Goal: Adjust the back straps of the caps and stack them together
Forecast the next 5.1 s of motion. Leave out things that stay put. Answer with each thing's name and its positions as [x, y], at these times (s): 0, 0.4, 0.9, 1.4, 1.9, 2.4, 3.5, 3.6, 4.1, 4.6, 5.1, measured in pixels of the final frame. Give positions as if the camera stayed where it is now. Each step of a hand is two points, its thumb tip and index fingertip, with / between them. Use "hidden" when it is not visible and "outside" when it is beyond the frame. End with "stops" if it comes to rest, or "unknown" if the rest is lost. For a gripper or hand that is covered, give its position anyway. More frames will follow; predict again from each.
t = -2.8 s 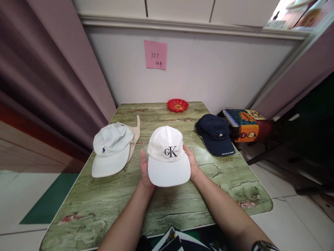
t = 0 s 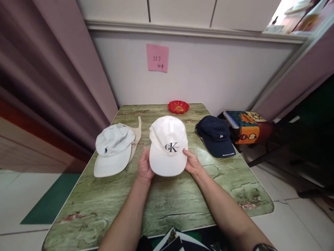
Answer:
white cap with GK logo: [169, 146] [182, 135] [161, 152] [168, 146] [219, 113] [217, 130] stops
left hand: [146, 146]/[156, 143] [159, 149]/[157, 143] unknown
right hand: [182, 150]/[178, 146] [188, 141]/[187, 135] [160, 185]/[153, 169] [180, 175]/[174, 162] [243, 121]/[237, 121] [232, 138]/[232, 139] [191, 148]/[194, 139] [186, 145]/[187, 140] [179, 140]/[178, 141] stops

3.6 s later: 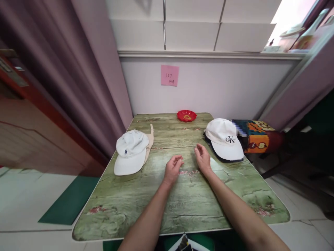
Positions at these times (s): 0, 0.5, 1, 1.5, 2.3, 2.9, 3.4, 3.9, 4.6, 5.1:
white cap with polo player logo: [131, 151] [131, 151] [134, 151] [137, 143] [184, 153] [187, 157] [183, 158] [185, 156] [183, 138] [188, 140]
left hand: [182, 160]/[182, 158] [146, 133]/[145, 132] [136, 137]/[129, 134] [136, 123]/[133, 122] [170, 137]/[168, 143] [162, 146]/[176, 145] [161, 148]/[168, 143] [166, 146]/[172, 143] [177, 122]/[175, 125] [176, 131]/[178, 131]
right hand: [196, 149]/[196, 144] [189, 144]/[188, 146] [188, 145]/[186, 147] [188, 144]/[186, 147] [194, 141]/[183, 141] [199, 141]/[186, 141] [198, 141]/[187, 140] [197, 139]/[186, 139] [193, 144]/[186, 140] [194, 143]/[193, 141]

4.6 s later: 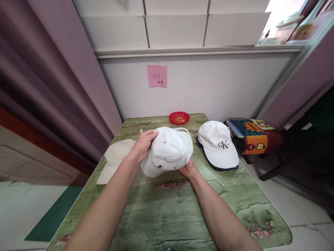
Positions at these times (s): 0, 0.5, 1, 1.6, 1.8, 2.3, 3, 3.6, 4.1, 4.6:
white cap with polo player logo: [168, 151] [175, 150] [168, 156] [165, 158] [165, 155] [164, 155] [164, 148] stops
left hand: [160, 133]/[159, 135] [159, 142]/[162, 141] [149, 161]/[154, 155] [158, 159]/[160, 159] [158, 151]/[161, 152] [159, 154]/[160, 150] [160, 149]/[161, 145] [158, 147]/[161, 144] [158, 147]/[159, 145] [159, 144]/[161, 143]
right hand: [181, 154]/[174, 150] [183, 152]/[182, 149] [188, 152]/[186, 144] [169, 158]/[166, 153] [170, 157]/[169, 153] [176, 155]/[172, 153] [162, 156]/[163, 154] [173, 141]/[172, 140] [163, 147]/[162, 151] [166, 143]/[164, 146]

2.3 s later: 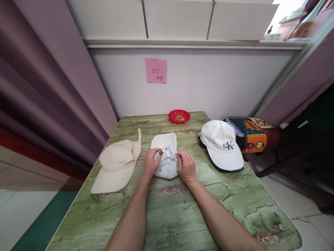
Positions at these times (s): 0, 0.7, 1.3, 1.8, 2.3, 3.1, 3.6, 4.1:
white cap with polo player logo: [166, 157] [167, 150] [167, 152] [165, 151] [165, 150] [166, 145] stops
left hand: [160, 156]/[162, 151] [162, 151]/[163, 147] [160, 149]/[162, 146] [159, 149]/[160, 147] [161, 146]/[163, 145] [160, 143]/[158, 142] stops
right hand: [180, 157]/[176, 155] [165, 158]/[165, 156] [177, 143]/[175, 141] [165, 149]/[164, 153] [169, 145]/[167, 148] [168, 142]/[168, 144] stops

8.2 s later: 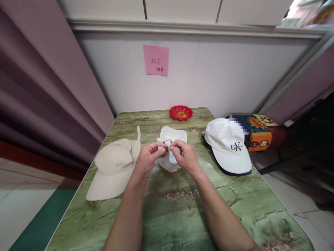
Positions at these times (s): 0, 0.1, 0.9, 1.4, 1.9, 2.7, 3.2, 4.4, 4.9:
left hand: [168, 150]/[166, 146] [168, 150]/[166, 147] [167, 150]/[166, 147] [168, 150]/[167, 146] [166, 147]/[164, 147] [166, 146]/[163, 146] [167, 147]/[161, 144] [164, 153]/[162, 151] [168, 157]/[167, 150]
right hand: [172, 148]/[169, 150] [172, 148]/[170, 150] [172, 148]/[170, 152] [169, 149]/[168, 148] [169, 150]/[169, 149] [168, 151]/[167, 146] [169, 151]/[168, 141] [186, 147]/[178, 145] [171, 153]/[169, 151]

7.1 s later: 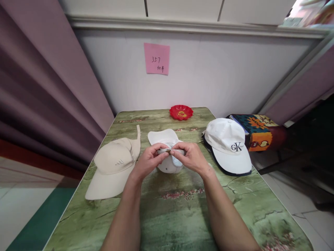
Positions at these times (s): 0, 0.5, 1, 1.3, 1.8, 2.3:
left hand: [170, 154]/[170, 151] [169, 154]/[169, 153] [170, 156]/[168, 150] [171, 157]/[169, 152] [172, 156]/[173, 150] [166, 156]/[164, 148]

